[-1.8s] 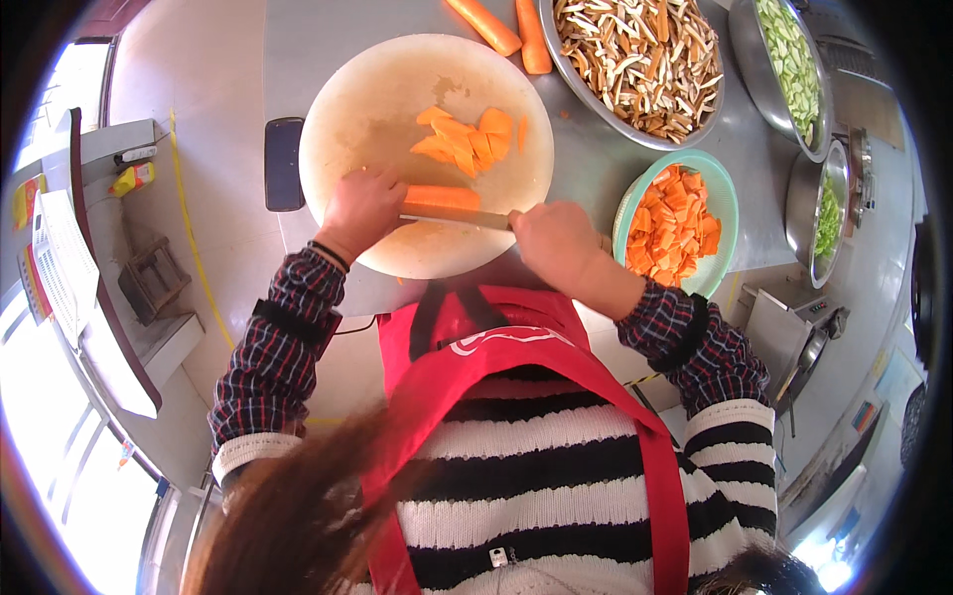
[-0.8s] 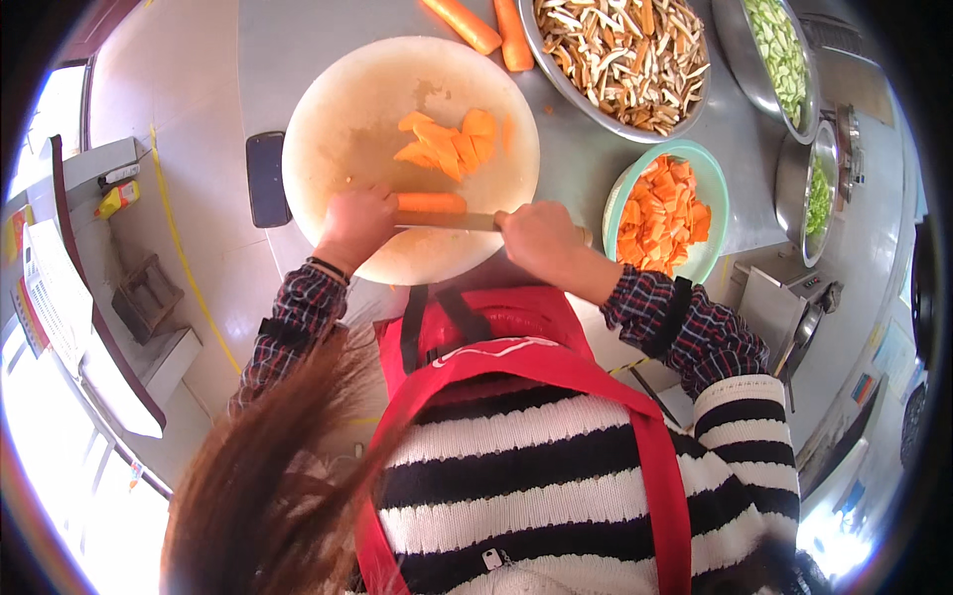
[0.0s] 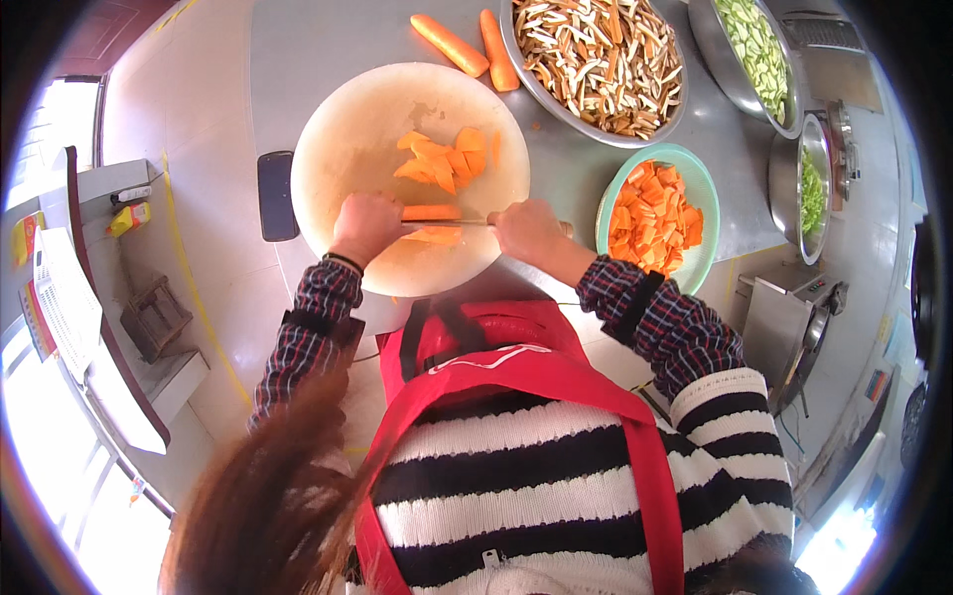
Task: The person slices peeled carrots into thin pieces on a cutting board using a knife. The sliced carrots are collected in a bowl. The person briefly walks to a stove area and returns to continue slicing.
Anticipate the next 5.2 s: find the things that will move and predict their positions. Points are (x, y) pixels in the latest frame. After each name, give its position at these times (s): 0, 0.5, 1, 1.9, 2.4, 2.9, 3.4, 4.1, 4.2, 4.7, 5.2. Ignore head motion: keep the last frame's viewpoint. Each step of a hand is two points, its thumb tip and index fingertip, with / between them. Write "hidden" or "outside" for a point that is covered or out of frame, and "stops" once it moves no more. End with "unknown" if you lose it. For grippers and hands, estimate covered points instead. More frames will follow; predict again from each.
steel cleaver knife: (454, 223) (444, 227) (494, 218) (450, 226) (448, 227) (447, 226) (446, 224) (420, 208) stops
long peeled carrot: (412, 219) (403, 223) (400, 234) stops
left hand: (412, 232)/(387, 220) (377, 261)/(335, 223) (381, 261)/(362, 235) (437, 234)/(433, 220) (438, 238)/(432, 225) (438, 236)/(434, 223) (436, 236)/(434, 220) (437, 235)/(431, 220) (435, 238)/(430, 221) stops
right hand: (503, 233)/(501, 231) (501, 232)/(498, 232) (530, 233)/(527, 226) (509, 257)/(505, 248) (509, 259)/(505, 249) (507, 261)/(504, 255) (507, 260)/(502, 250) (471, 233)/(471, 227) stops

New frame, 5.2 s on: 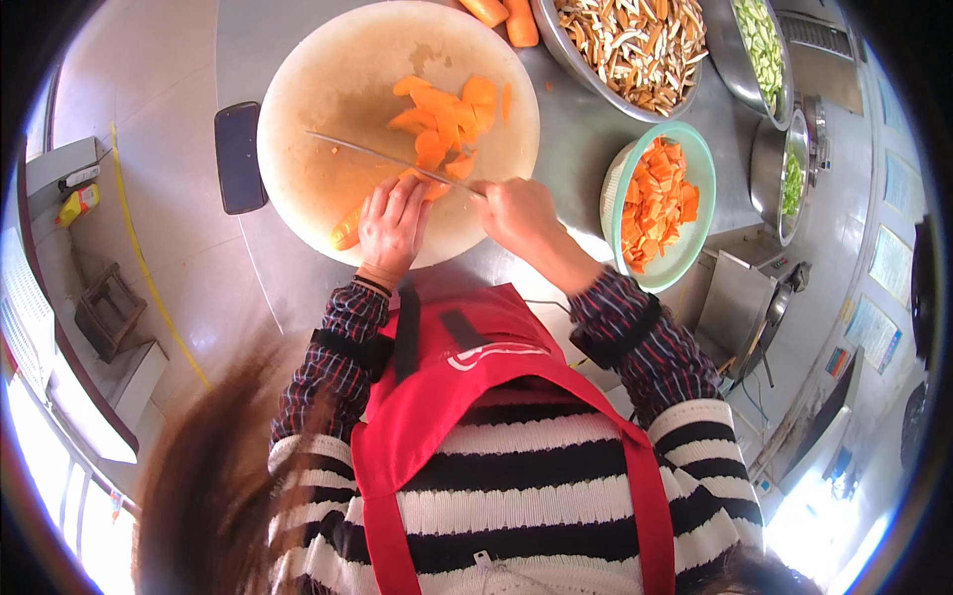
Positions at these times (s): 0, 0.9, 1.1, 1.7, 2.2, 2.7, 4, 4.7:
steel cleaver knife: (417, 168) (410, 176) (412, 175) (422, 181) (415, 187) (415, 185) (388, 181) (400, 190)
left hand: (425, 202)/(426, 181) (419, 206)/(419, 184) (420, 206)/(417, 187) (415, 208)/(414, 188) (414, 208)/(412, 191) (409, 209)/(408, 189) (403, 213)/(401, 192) (399, 215)/(396, 198)
right hand: (477, 199)/(476, 193) (467, 204)/(468, 197) (477, 201)/(476, 195) (490, 214)/(493, 210) (489, 216)/(488, 208) (486, 213)/(489, 208) (444, 201)/(450, 196) (481, 216)/(480, 208)

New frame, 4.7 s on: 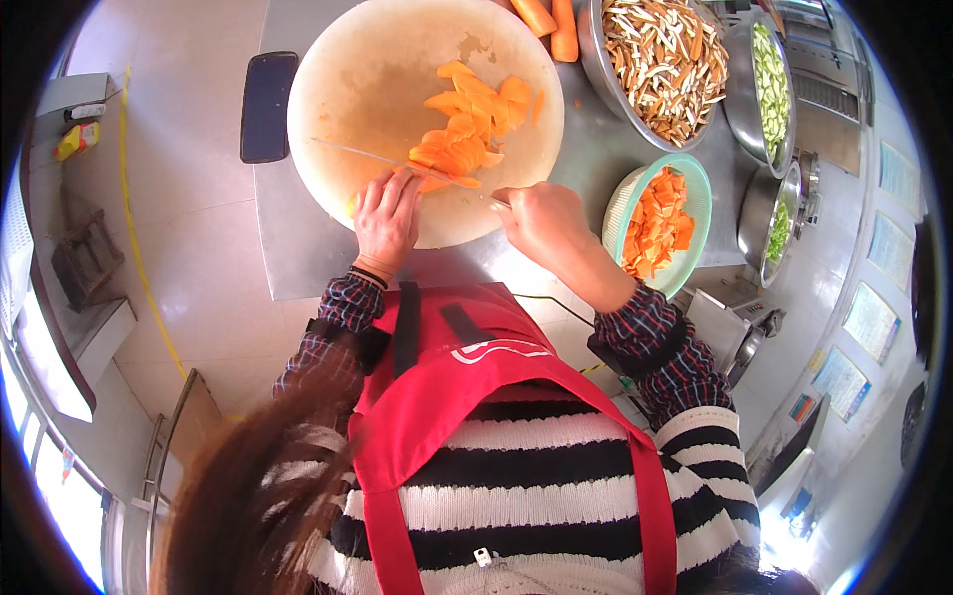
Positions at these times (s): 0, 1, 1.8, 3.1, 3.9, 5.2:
steel cleaver knife: (424, 171) (416, 170) (396, 166) (390, 172) (391, 178) (371, 171)
long peeled carrot: (390, 190) (386, 193) (381, 193) (376, 196) (372, 199) (366, 199)
left hand: (418, 195)/(419, 178) (412, 197)/(414, 179) (407, 199)/(408, 184) (399, 200)/(401, 185) (390, 206)/(395, 189) (385, 207)/(388, 191)
right hand: (499, 210)/(498, 202) (487, 203)/(496, 206) (444, 194)/(457, 192) (449, 203)/(459, 202) (457, 208)/(471, 200) (426, 200)/(438, 197)

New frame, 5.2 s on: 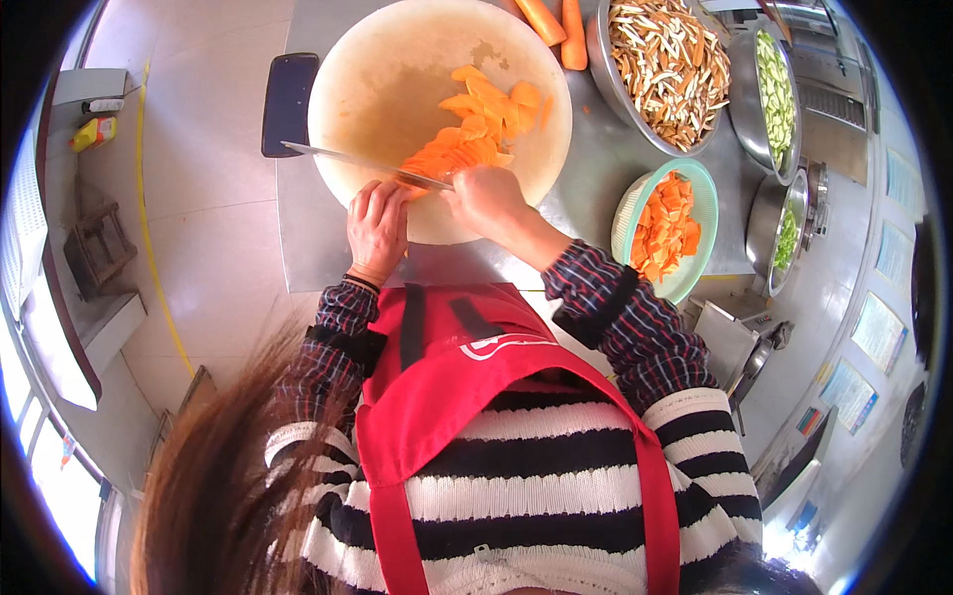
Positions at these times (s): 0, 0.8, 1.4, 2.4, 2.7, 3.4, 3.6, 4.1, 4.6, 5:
steel cleaver knife: (390, 170) (445, 195) (451, 122) (445, 162) (470, 172) (434, 162) (460, 169) (457, 167) (451, 167) (434, 159)
long peeled carrot: (384, 196) (387, 198) (441, 176) (440, 179) (443, 181) (439, 180) stops
pile of thin carrot slices: (476, 126) (476, 126) (462, 101) (455, 104) stops
left hand: (403, 204)/(406, 189) (383, 213)/(374, 190) (442, 191)/(439, 163) (445, 197)/(453, 173) (448, 196)/(457, 172) (445, 192)/(450, 171) (448, 193)/(448, 173) (445, 194)/(450, 172) (442, 196)/(447, 175) (432, 201)/(445, 174)
right hand: (442, 198)/(453, 196) (492, 230)/(495, 230) (512, 151)/(514, 148) (504, 183)/(504, 183) (537, 202)/(536, 202) (491, 184)/(494, 184) (527, 191)/(532, 197) (526, 193)/(528, 190) (520, 190)/(523, 187) (497, 181)/(498, 177)

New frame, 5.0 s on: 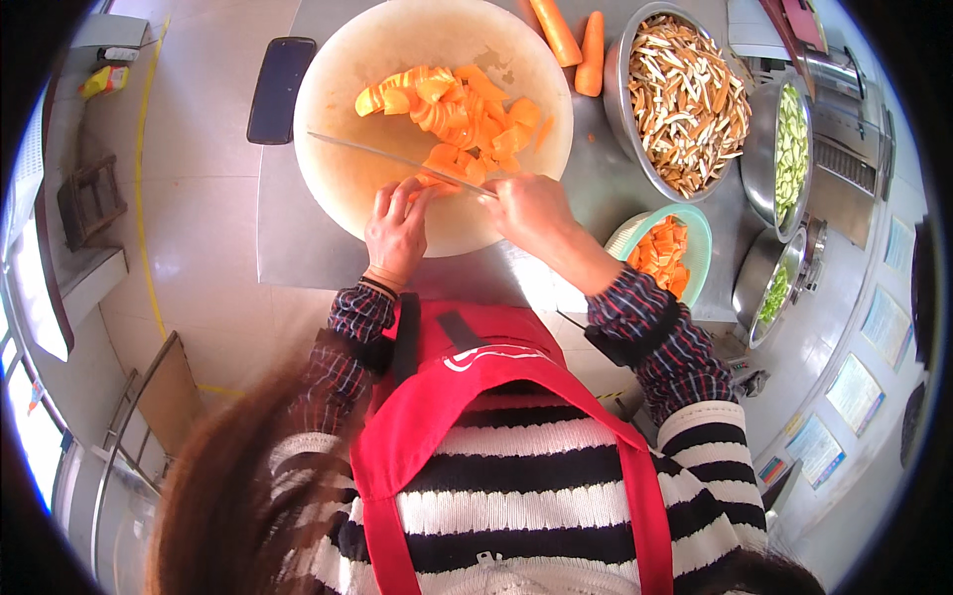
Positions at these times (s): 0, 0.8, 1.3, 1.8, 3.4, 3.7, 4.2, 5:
steel cleaver knife: (423, 168) (408, 172) (402, 169) (408, 172) (403, 174) (414, 178) (412, 182) (390, 174)
left hand: (415, 211)/(431, 186) (418, 206)/(427, 189) (418, 207)/(426, 190) (418, 202)/(421, 188) (416, 205)/(422, 193) (413, 206)/(417, 195) (411, 208)/(418, 193) (415, 199)/(402, 210)
right hand: (484, 201)/(486, 196) (460, 201)/(465, 196) (457, 203)/(468, 198) (466, 206)/(482, 205) (456, 206)/(476, 205) (475, 210)/(493, 206) (480, 212)/(490, 208) (443, 204)/(460, 203)

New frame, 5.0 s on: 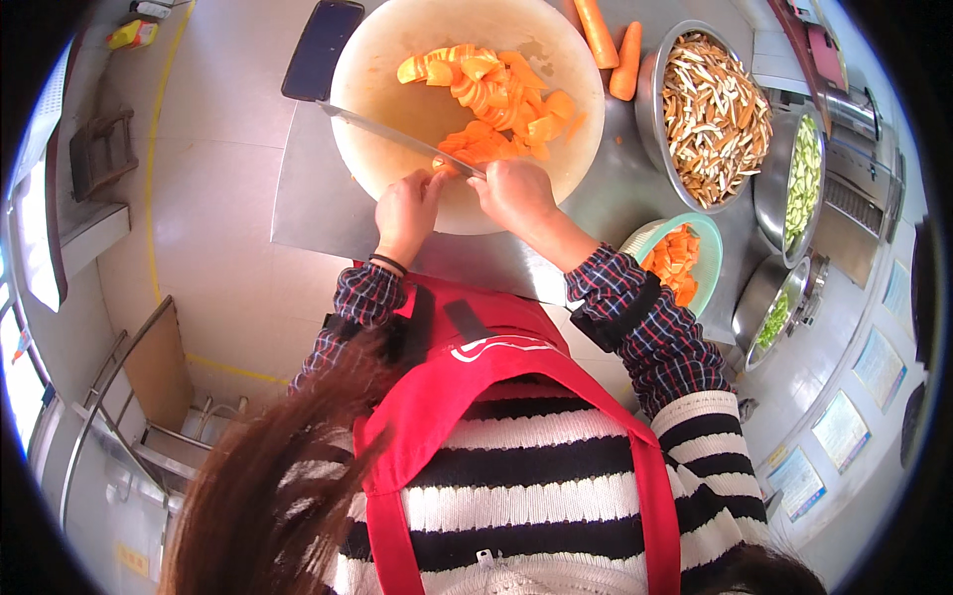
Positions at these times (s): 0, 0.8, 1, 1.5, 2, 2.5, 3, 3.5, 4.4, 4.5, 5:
steel cleaver knife: (421, 147) (445, 147) (441, 146) (438, 144) (452, 152) (445, 152) (423, 152) (426, 148) (443, 151) (441, 150) (418, 144)
right hand: (471, 184)/(487, 185) (498, 188)/(514, 189) (496, 188)/(515, 188) (488, 187)/(504, 185) (507, 194)/(522, 194) (503, 193)/(520, 195) (472, 188)/(489, 191) (471, 190)/(488, 195) (489, 193)/(502, 190) (487, 192)/(501, 191) (463, 185)/(483, 191)

